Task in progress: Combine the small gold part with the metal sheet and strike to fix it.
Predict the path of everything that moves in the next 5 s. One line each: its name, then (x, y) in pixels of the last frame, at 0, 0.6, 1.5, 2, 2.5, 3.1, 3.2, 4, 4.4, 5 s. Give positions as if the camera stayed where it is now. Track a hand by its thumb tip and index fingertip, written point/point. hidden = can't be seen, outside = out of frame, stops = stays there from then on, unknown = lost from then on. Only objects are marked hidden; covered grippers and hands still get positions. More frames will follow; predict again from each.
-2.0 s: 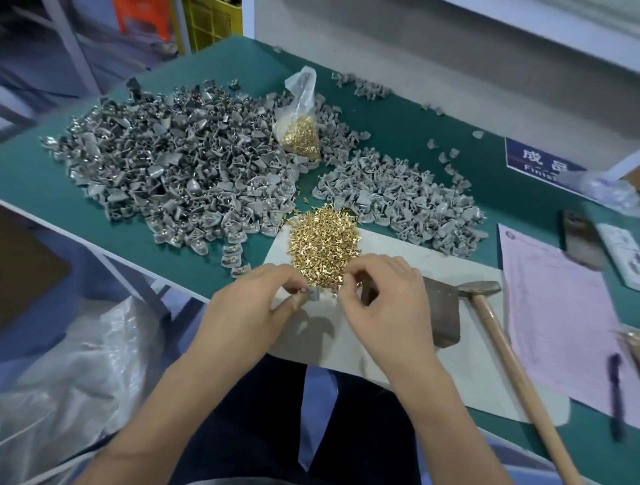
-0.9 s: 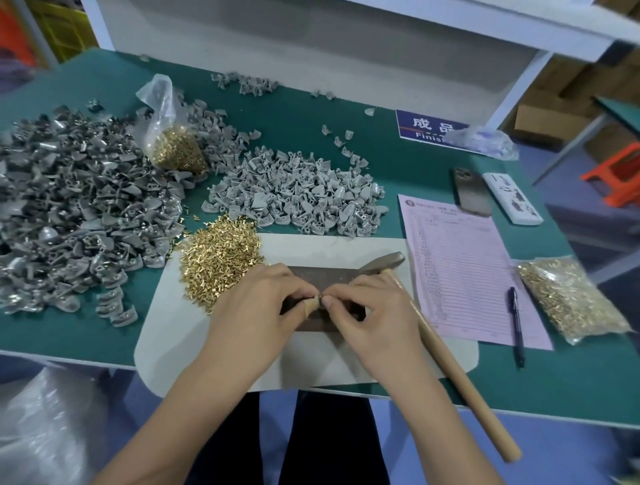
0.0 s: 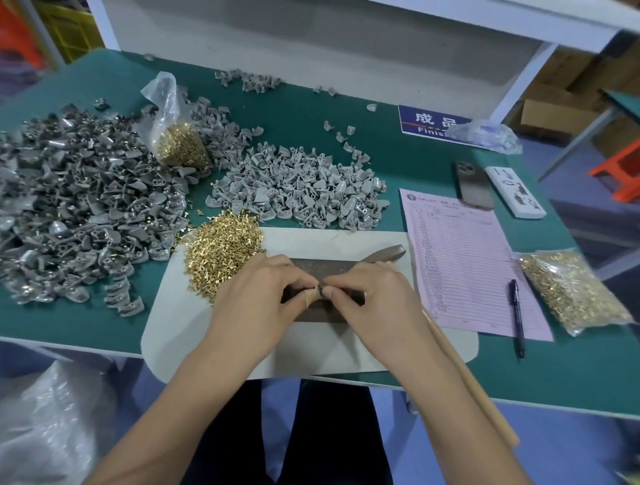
wooden-handled hammer: (441, 340) (411, 264) (369, 291) (362, 290) (379, 285) (429, 336) stops
small gray metal piece: (320, 291) (328, 291) (325, 292) (324, 292) (325, 291) (303, 293) (279, 295) (135, 313) stops
tiny gold rivet: (321, 288) (328, 291) hidden hidden (326, 291) (302, 292) hidden hidden hidden hidden
left hand: (317, 288)/(316, 284) (318, 287)/(315, 287) (321, 289)/(317, 287) (319, 286)/(314, 286) (318, 287)/(314, 287) (290, 294)/(290, 294) (267, 300)/(269, 295) (109, 327)/(106, 322) (240, 309)/(235, 299) (253, 283)/(254, 282)
right hand: (325, 284)/(317, 282) (414, 265)/(400, 280) (370, 291)/(359, 268) (365, 290)/(358, 265) (378, 293)/(376, 261) (346, 266)/(342, 258) (288, 285)/(283, 282) (149, 296)/(147, 298) (302, 256)/(298, 255) (315, 260)/(306, 260)

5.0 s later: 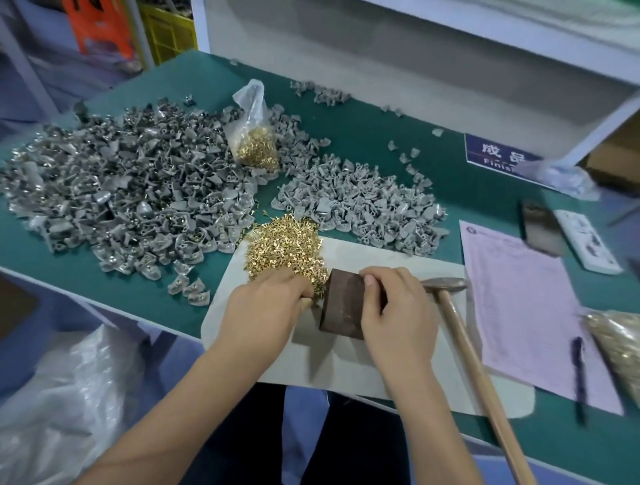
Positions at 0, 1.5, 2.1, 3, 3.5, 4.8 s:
small gray metal piece: hidden hidden (371, 225) (363, 305) (360, 311) (361, 310)
tiny gold rivet: (312, 298) (417, 270) (430, 273) (391, 303) (364, 305) (362, 307)
left hand: (310, 291)/(309, 289) (377, 227)/(378, 220) (368, 222)/(379, 216) (362, 304)/(357, 295) (356, 311)/(354, 307) (358, 312)/(355, 307)
right hand: (374, 279)/(365, 277) (422, 272)/(428, 274) (434, 277)/(433, 270) (395, 303)/(395, 304) (368, 303)/(367, 300) (369, 307)/(364, 304)

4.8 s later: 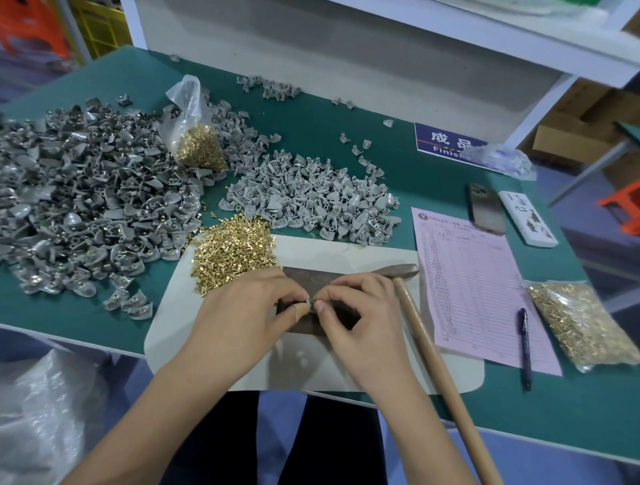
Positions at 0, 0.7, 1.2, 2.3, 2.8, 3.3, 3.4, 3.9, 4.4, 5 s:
wooden-handled hammer: (436, 365) (436, 365) (412, 309) (361, 305) (371, 300) (402, 286) (413, 287) (421, 352) stops
small gray metal piece: (311, 306) (310, 306) (318, 305) (317, 307) (319, 306) (320, 307) (319, 307) (289, 303) (165, 315) (158, 300)
left hand: (308, 308)/(305, 303) (303, 306)/(305, 303) (308, 302)/(306, 302) (312, 301)/(313, 296) (315, 299)/(310, 299) (313, 300)/(310, 299) (314, 301)/(311, 300) (278, 309)/(283, 304) (131, 341)/(137, 323) (148, 332)/(149, 322)
right hand: (320, 302)/(314, 299) (318, 297)/(315, 300) (393, 290)/(399, 277) (371, 319)/(358, 291) (376, 317)/(367, 283) (411, 307)/(408, 269) (416, 312)/(413, 265) (294, 305)/(291, 300) (172, 308)/(174, 312) (218, 259)/(212, 258)

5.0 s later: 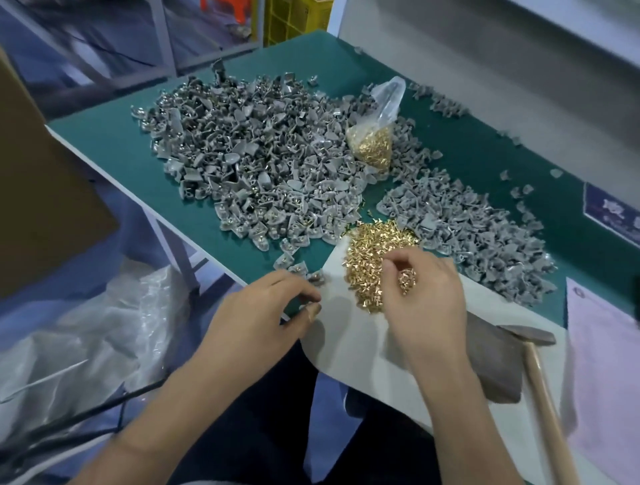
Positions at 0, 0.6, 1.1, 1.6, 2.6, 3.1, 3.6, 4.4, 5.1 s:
wooden-handled hammer: (549, 420) (549, 420) (549, 420) (549, 420) (549, 420) (549, 420) (549, 420) (545, 379) (576, 400)
small gray metal piece: hidden hidden hidden hidden (493, 271) (478, 349) (472, 342) (478, 350) (479, 351)
tiny gold rivet: hidden hidden (383, 301) (506, 318) (556, 319) (482, 345) (477, 339) (480, 350) (480, 350)
left hand: (313, 306)/(317, 297) (374, 305)/(364, 302) (381, 295)/(380, 300) (511, 311)/(501, 332) (492, 265)/(491, 262) (477, 347)/(477, 339) (464, 343)/(471, 336) (476, 347)/(472, 341) (475, 348)/(471, 342)
right hand: (389, 265)/(384, 261) (474, 313)/(469, 307) (472, 312)/(468, 308) (504, 323)/(514, 312) (555, 321)/(558, 323) (485, 351)/(485, 348) (484, 351)/(479, 356) (533, 367)/(551, 354) (576, 397)/(542, 373)

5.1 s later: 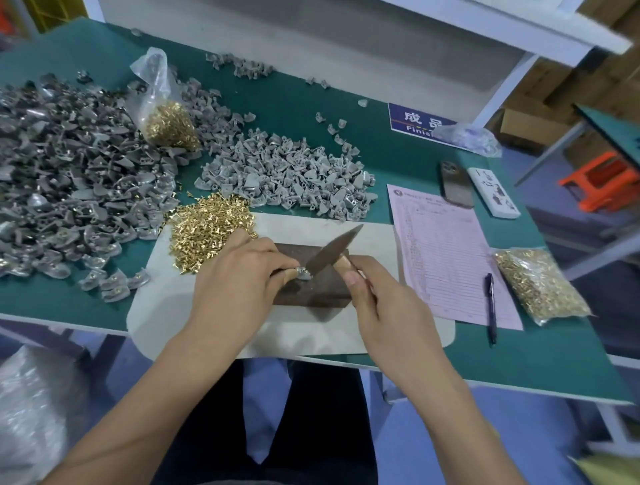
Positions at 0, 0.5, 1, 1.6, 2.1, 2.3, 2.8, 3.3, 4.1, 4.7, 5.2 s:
wooden-handled hammer: (352, 274) (335, 276) (347, 261) (388, 257) (394, 314) stops
small gray metal piece: (304, 273) (299, 274) (303, 272) (304, 274) (277, 274) (216, 282) (136, 298) hidden hidden hidden (135, 285)
tiny gold rivet: hidden hidden hidden hidden hidden hidden hidden hidden hidden (248, 245) (301, 239)
left hand: (298, 272)/(297, 269) (298, 271)/(296, 271) (298, 269)/(297, 267) (297, 270)/(297, 267) (268, 276)/(273, 272) (209, 288)/(213, 278) (117, 323)/(113, 310) (149, 296)/(154, 285) (238, 269)/(229, 254) (245, 247)/(245, 250) (301, 237)/(299, 251)
right hand: (353, 272)/(342, 266) (336, 277)/(332, 260) (347, 267)/(341, 246) (385, 271)/(382, 238) (288, 277)/(282, 273) (228, 279)/(224, 278) (141, 294)/(142, 297) (202, 246)/(200, 246) (288, 248)/(287, 247) (288, 245)/(286, 243) (307, 249)/(303, 240)

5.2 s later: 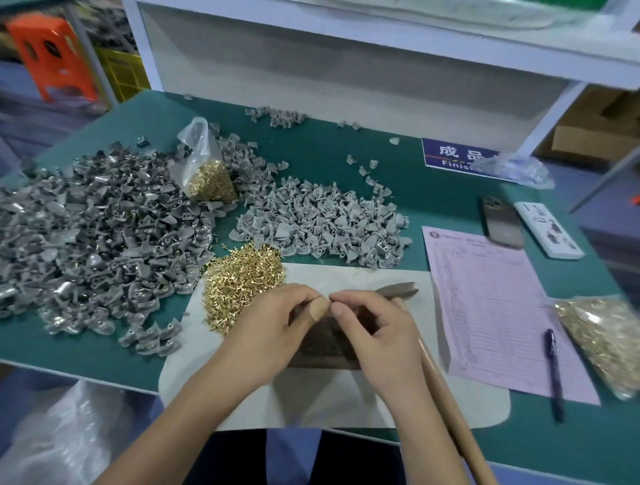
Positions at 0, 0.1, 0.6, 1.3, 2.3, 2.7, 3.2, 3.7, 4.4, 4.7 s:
small gray metal piece: hidden hidden hidden (326, 238) (328, 336) (323, 345) (313, 344) (308, 346) (308, 344) (315, 341)
tiny gold rivet: (329, 299) (331, 297) (374, 289) (355, 269) (363, 328) (369, 325) (336, 336) (308, 339) (308, 339) (316, 340)
left hand: (328, 300)/(327, 312) (331, 296)/(329, 311) (325, 253)/(325, 252) (317, 232)/(331, 224) (347, 340)/(341, 322) (335, 356)/(335, 348) (310, 352)/(305, 337) (304, 343)/(307, 339) (304, 343)/(304, 334) (308, 340)/(305, 336)
right hand: (335, 308)/(331, 300) (337, 306)/(332, 299) (378, 291)/(363, 305) (359, 273)/(358, 260) (366, 329)/(363, 336) (374, 328)/(371, 332) (343, 336)/(341, 341) (310, 335)/(312, 337) (321, 339)/(319, 350) (361, 305)/(352, 301)

